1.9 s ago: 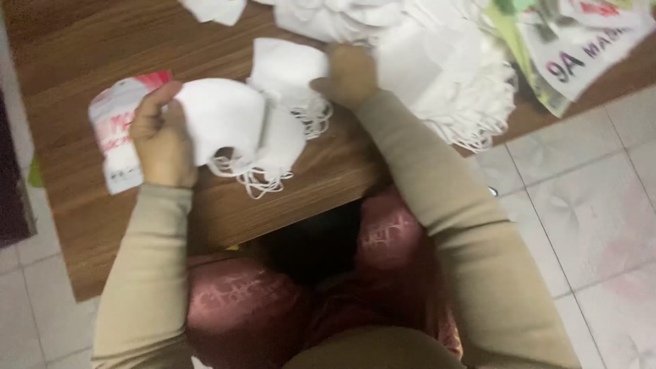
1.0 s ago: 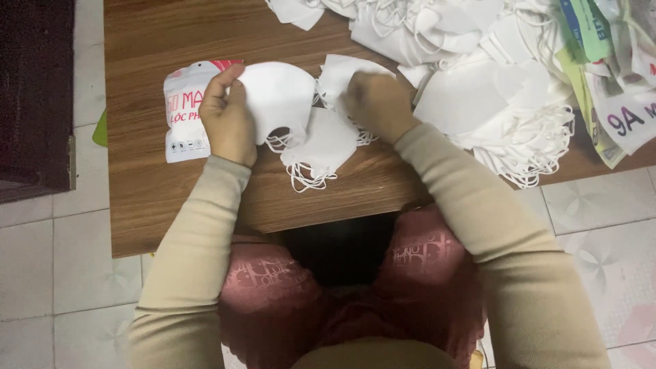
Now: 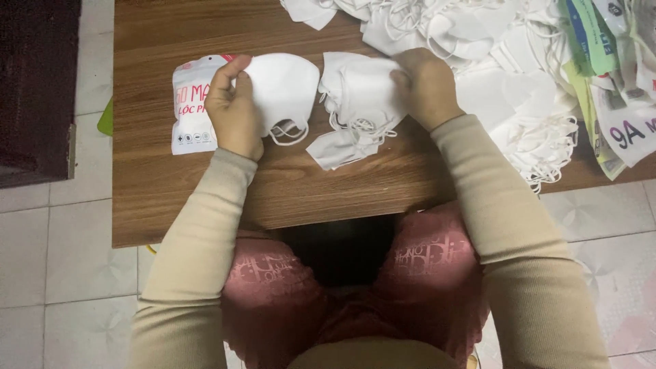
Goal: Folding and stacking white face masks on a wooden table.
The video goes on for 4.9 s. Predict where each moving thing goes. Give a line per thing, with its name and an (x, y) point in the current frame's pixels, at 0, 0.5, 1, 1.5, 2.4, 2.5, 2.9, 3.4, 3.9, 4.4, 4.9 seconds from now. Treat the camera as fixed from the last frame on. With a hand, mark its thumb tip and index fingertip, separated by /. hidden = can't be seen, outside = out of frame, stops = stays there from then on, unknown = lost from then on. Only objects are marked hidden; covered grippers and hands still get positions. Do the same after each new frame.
stack of folded white masks: (282, 92) (298, 106) (278, 91) (278, 93) (327, 139) (325, 137) (313, 118) (301, 110) (299, 111) (322, 134) (311, 118)
white face mask: (367, 92) (346, 102) (279, 87) hidden hidden hidden hidden hidden hidden hidden hidden
white face mask: (340, 150) (340, 150) (340, 150) (342, 166) (342, 130) (335, 124) (313, 112) hidden hidden hidden hidden
white face mask: hidden hidden hidden hidden hidden hidden (369, 88) (372, 87) (352, 102) (334, 126) (315, 114)
left hand: (245, 77)/(249, 59) (285, 76)/(290, 66) (239, 72)/(222, 45) (245, 73)/(247, 60) (324, 107)/(326, 85) (319, 105)/(318, 75) (291, 95)/(298, 83) (283, 90)/(288, 76) (287, 82)/(289, 75) (312, 99)/(307, 76) (288, 94)/(295, 86)
right hand: (399, 76)/(394, 58) (370, 83)/(365, 82) (337, 139)/(342, 119) (342, 151)/(336, 139) (339, 124)/(344, 109) (342, 105)/(345, 91) (387, 102)/(402, 76) (404, 72)/(405, 69) (370, 83)/(376, 82) (345, 109)/(344, 104) (391, 100)/(403, 72)

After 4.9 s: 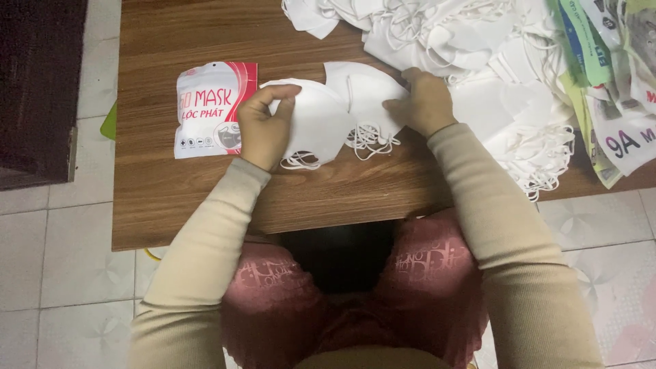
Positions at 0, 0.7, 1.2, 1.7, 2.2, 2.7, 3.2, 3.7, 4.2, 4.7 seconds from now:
small bunch of white masks: (369, 103) (369, 103) (369, 103) (369, 103) (369, 103) (369, 103) (355, 96) (356, 94) (366, 117) (360, 119)
white face mask: (373, 96) (345, 111) (331, 116) (314, 117) hidden hidden hidden hidden hidden hidden
white face mask: hidden hidden hidden (375, 97) (349, 107) (326, 114) (316, 112) hidden hidden hidden
left hand: (290, 99)/(298, 91) (295, 94)/(300, 88) (305, 104)/(309, 89) (290, 103)/(293, 81) (295, 94)/(297, 86) (298, 100)/(294, 75) (287, 98)/(292, 87) (281, 96)/(287, 87) stops
right hand: (390, 107)/(402, 80) (365, 97)/(368, 93) (354, 91)/(353, 91) (393, 102)/(403, 77) (370, 91)/(369, 89) (353, 84)/(353, 80) (375, 105)/(389, 75) (375, 94)/(388, 72) (390, 107)/(395, 90) (375, 109)/(377, 93)

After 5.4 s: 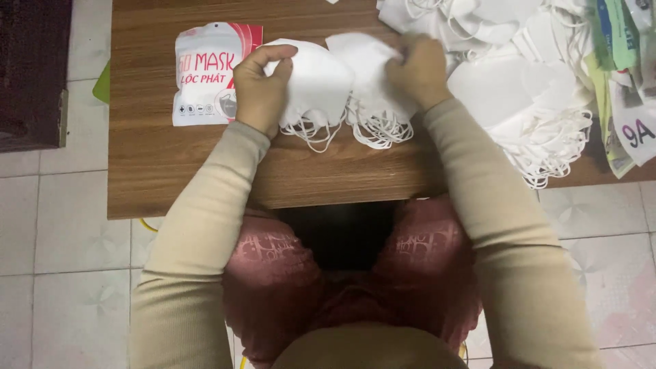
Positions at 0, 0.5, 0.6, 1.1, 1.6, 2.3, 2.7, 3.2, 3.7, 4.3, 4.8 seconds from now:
stack of folded white masks: (314, 84) (313, 95) (313, 94) (326, 92) (326, 98) (322, 94) (330, 106) (326, 94) (324, 92) (315, 99) (328, 91)
white face mask: (369, 68) (334, 66) (328, 73) (331, 87) hidden hidden hidden hidden hidden hidden hidden
white face mask: hidden hidden hidden hidden (397, 99) (411, 52) (353, 94) (333, 89) hidden hidden hidden
white face mask: hidden hidden hidden hidden hidden hidden hidden (390, 94) (399, 79) (360, 87) (336, 86)
left hand: (288, 65)/(294, 53) (287, 47)/(299, 55) (276, 42)/(298, 55) (295, 66)/(301, 47) (299, 69)/(307, 53) (293, 68)/(300, 54) (316, 65)/(320, 60) (303, 69)/(307, 56) (299, 68)/(302, 55) (304, 69)/(309, 59) (303, 72)/(302, 49)
right hand: (401, 61)/(400, 55) (374, 64)/(372, 51) (364, 76)/(365, 61) (399, 95)/(416, 62) (419, 95)/(422, 84) (463, 41)/(454, 29) (382, 79)/(376, 77) (398, 102)/(417, 70) (425, 75)/(424, 60) (389, 74)/(385, 75) (393, 75)/(398, 60)

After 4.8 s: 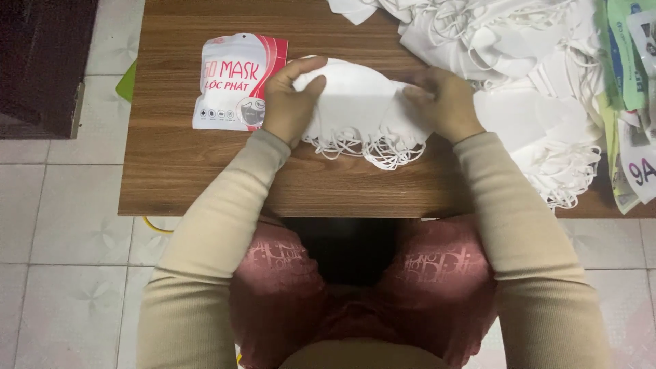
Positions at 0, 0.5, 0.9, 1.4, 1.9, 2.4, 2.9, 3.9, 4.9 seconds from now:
stack of folded white masks: (345, 103) (344, 101) (334, 112) (348, 109) (338, 99) (335, 98) (333, 110) (340, 97) (336, 97)
white face mask: (408, 111) (419, 95) (382, 98) (357, 103) hidden hidden hidden hidden hidden
white face mask: hidden hidden hidden hidden (403, 114) (421, 75) (370, 99) (347, 93) hidden
white face mask: hidden hidden hidden hidden hidden hidden hidden (404, 110) (425, 83)
left hand: (322, 82)/(324, 61) (315, 81)/(322, 71) (331, 72)/(332, 76) (327, 81)/(328, 71) (311, 70)/(310, 62) (311, 71)/(309, 63) (326, 77)/(329, 75) (309, 66)/(313, 66) (308, 64)/(312, 66)
right hand: (408, 92)/(414, 78) (442, 78)/(447, 65) (406, 86)/(406, 81) (397, 85)/(398, 81) (417, 108)/(422, 100) (462, 59)/(460, 56) (404, 84)/(402, 82) (410, 118)/(421, 93) (427, 86)/(441, 72)

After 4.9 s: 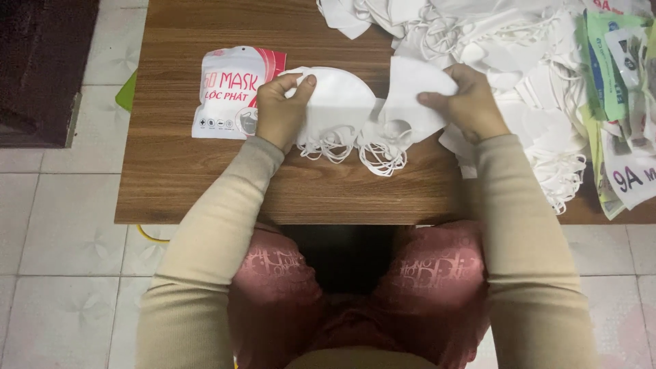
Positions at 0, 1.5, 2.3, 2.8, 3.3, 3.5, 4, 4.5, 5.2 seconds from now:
stack of folded white masks: (334, 107) (341, 106) (360, 127) (357, 130) (356, 128) (357, 120) (362, 122) (364, 124) (355, 116)
small bunch of white masks: (387, 137) (399, 119) (452, 92) (391, 112) (392, 108) (420, 90) hidden hidden hidden
white face mask: (418, 94) (345, 98) hidden hidden hidden hidden hidden hidden hidden
left hand: (307, 75)/(311, 77) (312, 76)/(314, 76) (346, 97)/(340, 95) (350, 96)/(354, 94) (350, 88)/(356, 88) (339, 86)/(345, 85) (343, 92)/(349, 92) (354, 103)/(350, 89) (336, 100)/(342, 86)
right hand: (420, 97)/(433, 84) (407, 119)/(416, 96) (479, 80)/(490, 67) (408, 103)/(409, 83) (412, 90)/(411, 80) (450, 71)/(448, 67) (385, 103)/(395, 99) (389, 91)/(396, 90) (478, 92)/(484, 93)

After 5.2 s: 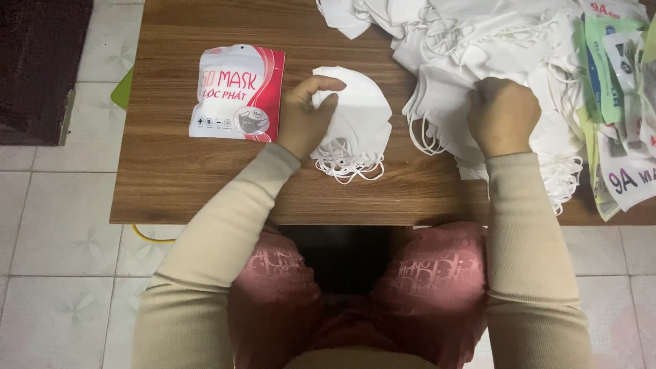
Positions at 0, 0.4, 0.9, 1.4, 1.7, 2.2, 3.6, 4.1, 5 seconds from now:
stack of folded white masks: (354, 118) (344, 122) (360, 129) (359, 123) (356, 121) (352, 123) (357, 132) stops
white face mask: (446, 103) (395, 114) (370, 131) (362, 117) hidden hidden hidden hidden hidden
white face mask: hidden hidden hidden (438, 103) (431, 100) (409, 111) (360, 127) hidden hidden
white face mask: hidden hidden hidden hidden hidden hidden (427, 110) (426, 74) (346, 107)
left hand: (334, 101)/(341, 87) (351, 99)/(349, 92) (353, 109)/(361, 105) (342, 105)/(349, 96) (343, 102)/(345, 93) (341, 89)/(343, 95) (340, 116)/(349, 110) (343, 127)/(348, 117) (321, 85)/(325, 81)
right hand: (475, 95)/(481, 96) (422, 105)/(419, 103) (399, 108)/(396, 106) (468, 99)/(470, 93) (460, 90)/(464, 83) (429, 100)/(425, 96) (440, 109)/(456, 96) (453, 79)/(461, 74) (497, 86)/(500, 75)

